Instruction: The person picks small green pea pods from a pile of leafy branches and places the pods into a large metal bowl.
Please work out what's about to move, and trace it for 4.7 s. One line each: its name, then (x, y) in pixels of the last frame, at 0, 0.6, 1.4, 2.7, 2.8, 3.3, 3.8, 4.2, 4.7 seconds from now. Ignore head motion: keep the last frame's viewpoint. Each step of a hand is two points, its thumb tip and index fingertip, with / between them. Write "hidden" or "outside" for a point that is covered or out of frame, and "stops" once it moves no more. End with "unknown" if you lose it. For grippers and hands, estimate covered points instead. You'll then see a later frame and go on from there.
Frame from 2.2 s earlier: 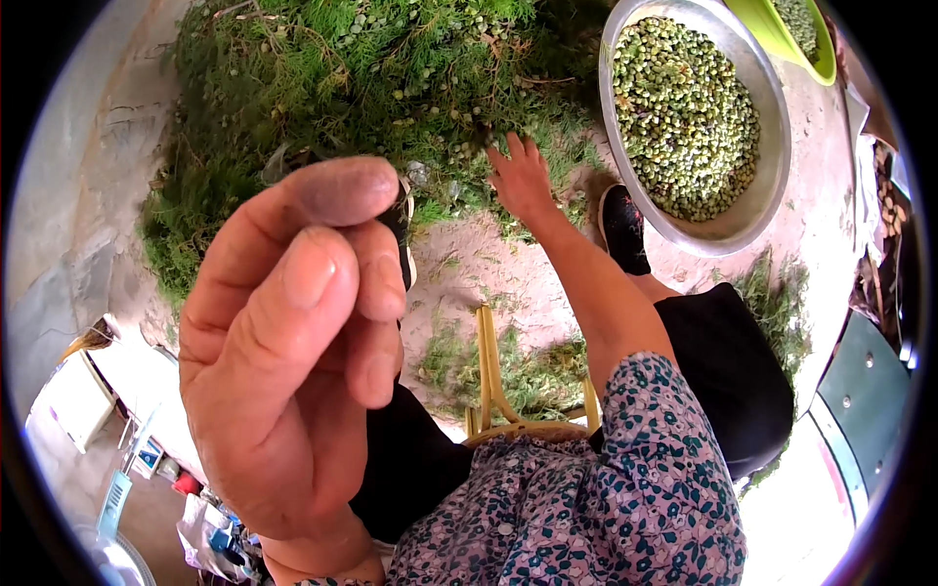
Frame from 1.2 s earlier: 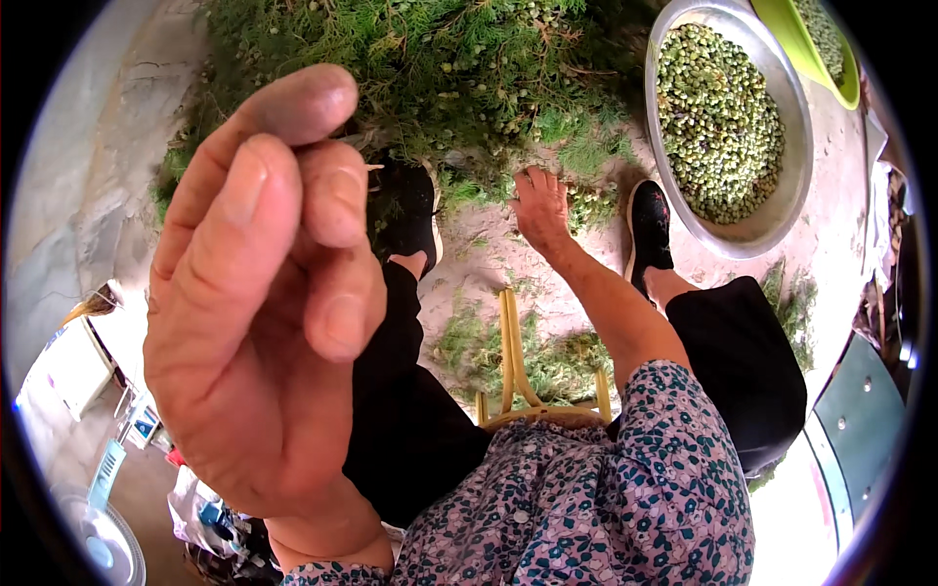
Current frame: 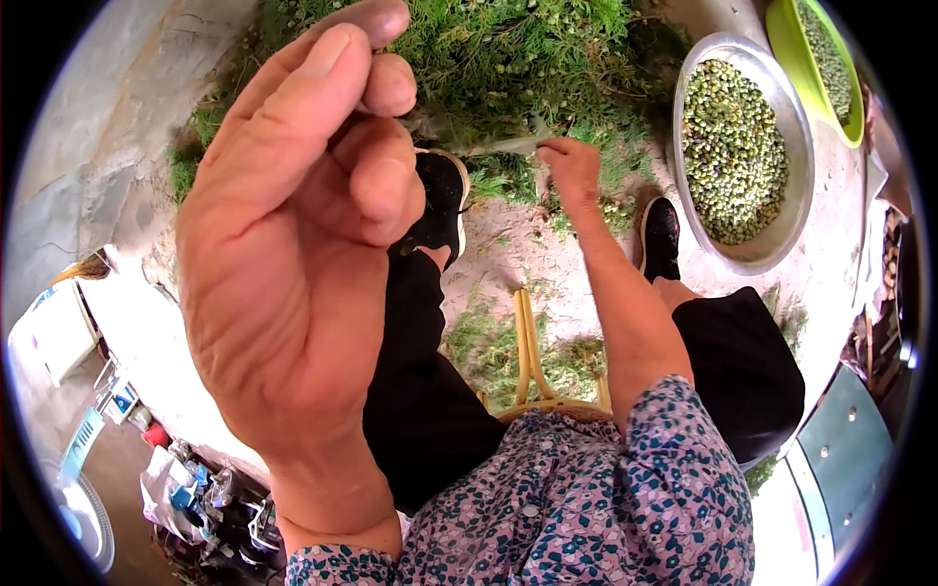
clear plastic bag: (506, 145) (553, 168) (595, 433) hidden hidden hidden hidden (691, 543) (691, 543)
leafy sprig with green pods: hidden hidden hidden hidden hidden (584, 88) (617, 81) (664, 246) (616, 370)
left hand: (312, 51)/(395, 18) (294, 11)/outside (694, 345)/(708, 332) (395, 29)/(431, 3) (324, 31)/(348, 8) (329, 36)/(350, 13) (528, 75)/(524, 63) (726, 253)/(714, 228) (619, 376)/(623, 362)
right hand: (542, 152)/(543, 140) (689, 181)/(700, 163) (767, 324)/(784, 289) (745, 256)/(749, 235) (626, 207)/(634, 177) (582, 98)/(602, 92) (605, 142)/(590, 134) (609, 285)/(606, 255) (720, 369)/(724, 348)

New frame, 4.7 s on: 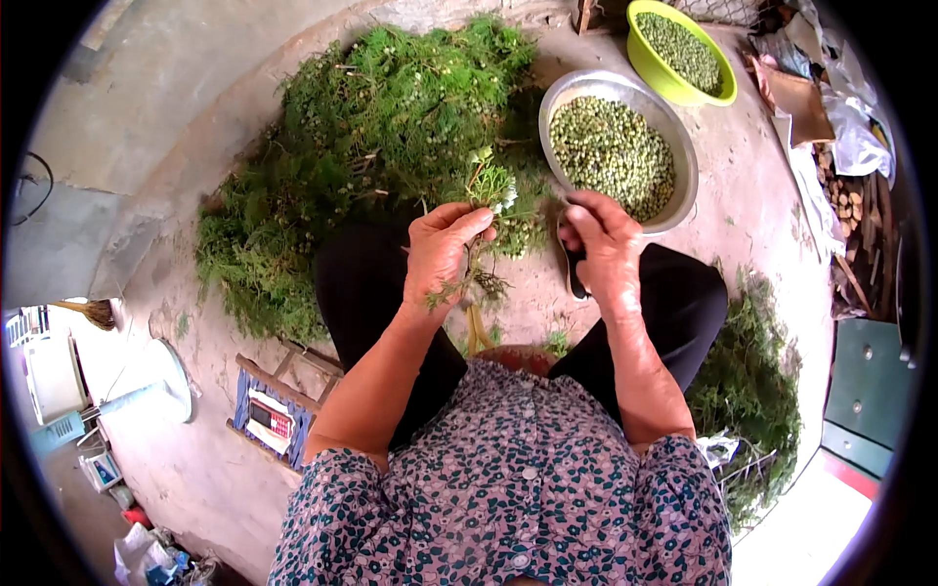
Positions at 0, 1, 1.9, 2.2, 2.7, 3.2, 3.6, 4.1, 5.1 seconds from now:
leafy sprig with green pods: (484, 212) (507, 253) (495, 257) (492, 249) (501, 251) (494, 248) (494, 247) (505, 255) (477, 243)
left hand: (485, 213)/(487, 209) (512, 256)/(511, 265) (501, 255)/(503, 260) (493, 249)/(494, 256) (509, 258)/(504, 264) (499, 251)/(492, 265) (506, 257)/(504, 259) (515, 275)/(499, 284) (473, 232)/(489, 259)
right hand: (572, 209)/(569, 198) (542, 229)/(534, 231) (514, 249)/(515, 241) (562, 223)/(551, 217) (532, 234)/(529, 239) (537, 241)/(528, 236) (535, 243)/(526, 243) (550, 226)/(538, 213) (658, 148)/(667, 132)

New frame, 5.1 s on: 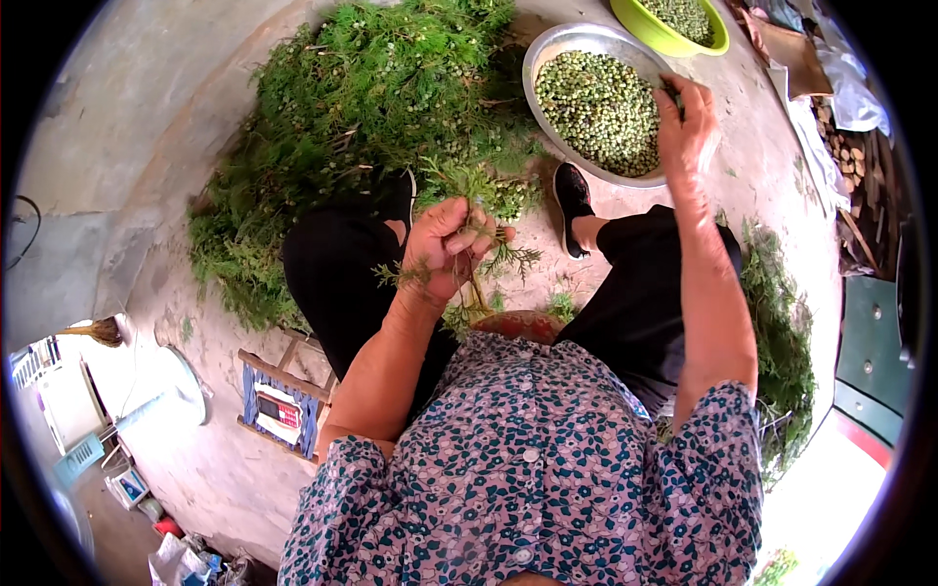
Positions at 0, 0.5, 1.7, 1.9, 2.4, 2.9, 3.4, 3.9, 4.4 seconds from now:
leafy sprig with green pods: (466, 205) (455, 191) (438, 204) (438, 234) hidden hidden hidden hidden hidden
left hand: (461, 193)/(481, 221) (462, 183)/(469, 199) (425, 171)/(445, 191) (418, 170)/(434, 169) (358, 123)/(376, 120) (303, 71)/(318, 69) (290, 87)/(312, 73) (316, 74)/(346, 63) (332, 69)/(356, 63)
right hand: (656, 93)/(664, 75) (587, 149)/(580, 135) (479, 267)/(477, 254) (526, 256)/(508, 250) (785, 253)/(789, 247) (555, 194)/(553, 190) (449, 240)/(444, 233) (491, 221)/(481, 212) (487, 208)/(475, 193)

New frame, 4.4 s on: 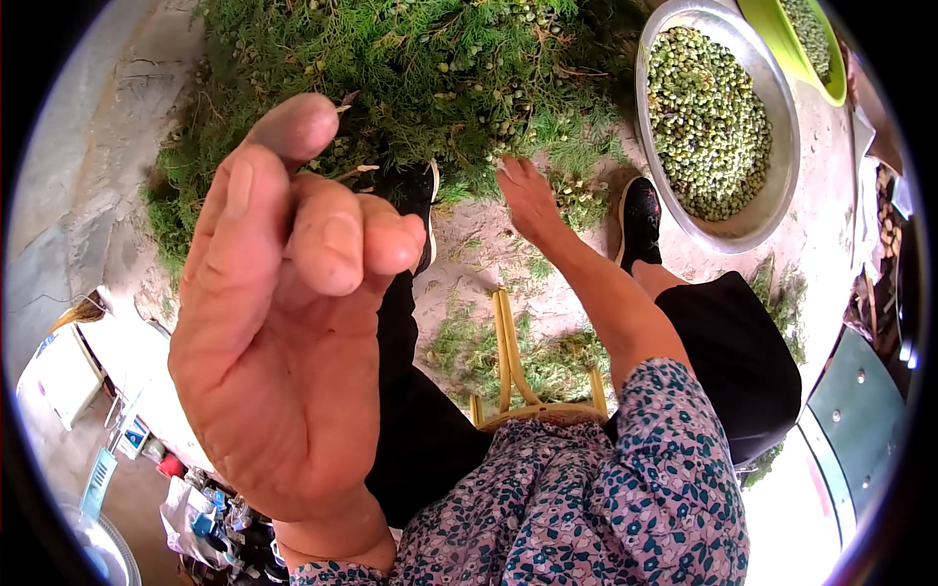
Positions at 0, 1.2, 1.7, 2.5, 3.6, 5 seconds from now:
handful of leaf scraps and pods: (575, 199) (575, 199) (575, 199) (540, 207) (549, 205) (542, 196)
left hand: (236, 185)/(311, 110) (255, 137)/(328, 77) (216, 174)/(277, 100) (323, 108)/(397, 72) (400, 57)/(474, 33) (451, 85)/(493, 55)
right hand: (516, 194)/(503, 172) (456, 157)/(468, 139) (468, 169)/(459, 149) (560, 202)/(556, 174) (562, 245)/(594, 223) (565, 158)/(562, 154)

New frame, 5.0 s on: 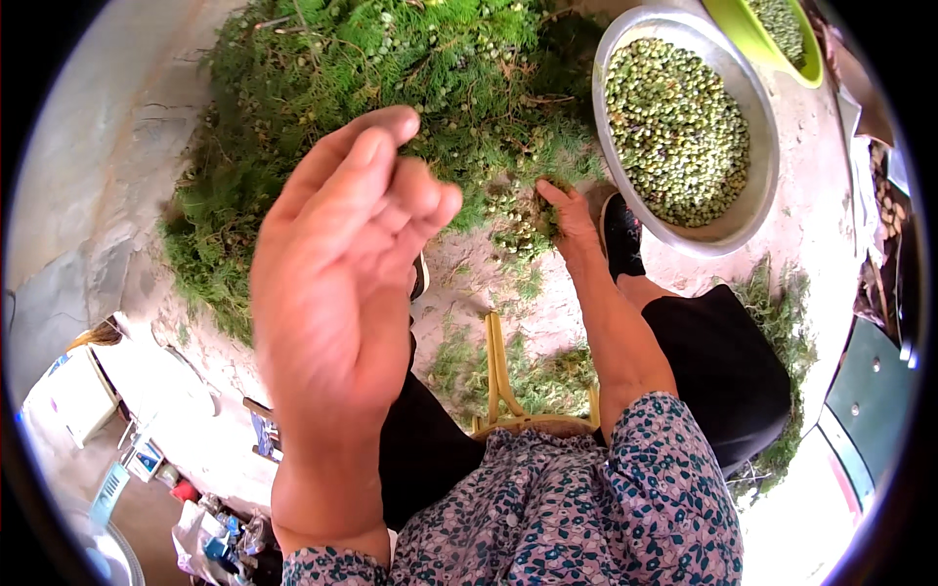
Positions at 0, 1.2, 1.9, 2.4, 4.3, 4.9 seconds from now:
handful of leaf scraps and pods: (525, 220) (515, 131) (543, 244) (551, 397) (578, 415) (575, 405)
left hand: (363, 151)/(401, 119) (409, 55)/(515, 13) (472, 181)/(600, 193) (509, 372)/(597, 387) (580, 393)/(613, 391) (563, 391)/(617, 393)
right hand: (542, 182)/(540, 178) (703, 25)/outside (866, 317)/(876, 240) (537, 489)/(583, 462) (609, 445)/(623, 443) (640, 438)/(662, 417)

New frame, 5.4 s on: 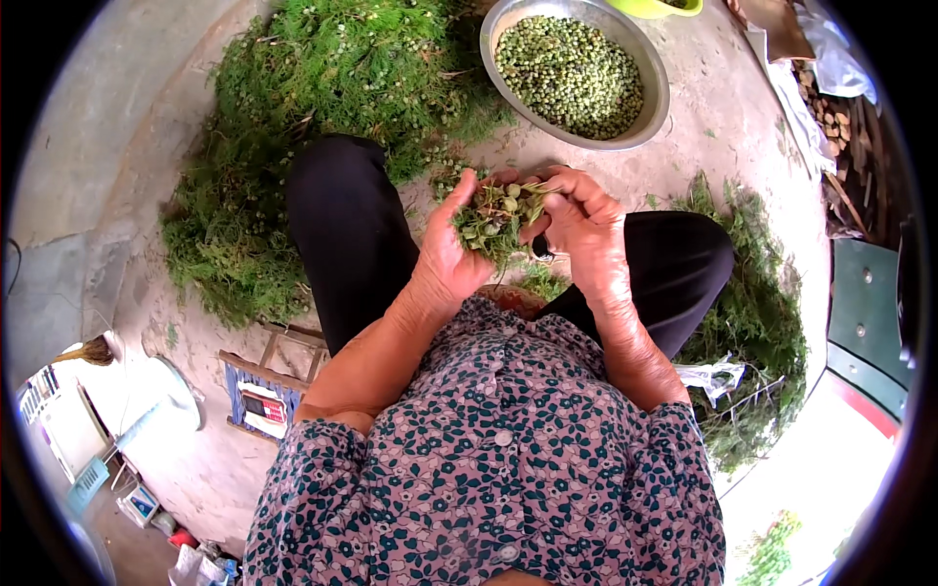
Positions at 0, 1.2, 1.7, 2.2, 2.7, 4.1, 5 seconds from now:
handful of leaf scraps and pods: (497, 214) (488, 221) (488, 220) (483, 219) (481, 218) (466, 202) (464, 198)
left hand: (465, 170)/(512, 175) (470, 170)/(517, 165) (465, 173)/(507, 168) (461, 169)/(508, 164) (463, 167)/(511, 163) (444, 159)/(487, 149) (441, 161)/(481, 152)
right hand: (545, 202)/(541, 191) (569, 181)/(560, 171) (524, 201)/(522, 186) (530, 208)/(519, 192) (544, 201)/(539, 187) (505, 206)/(504, 194) (568, 193)/(561, 182)

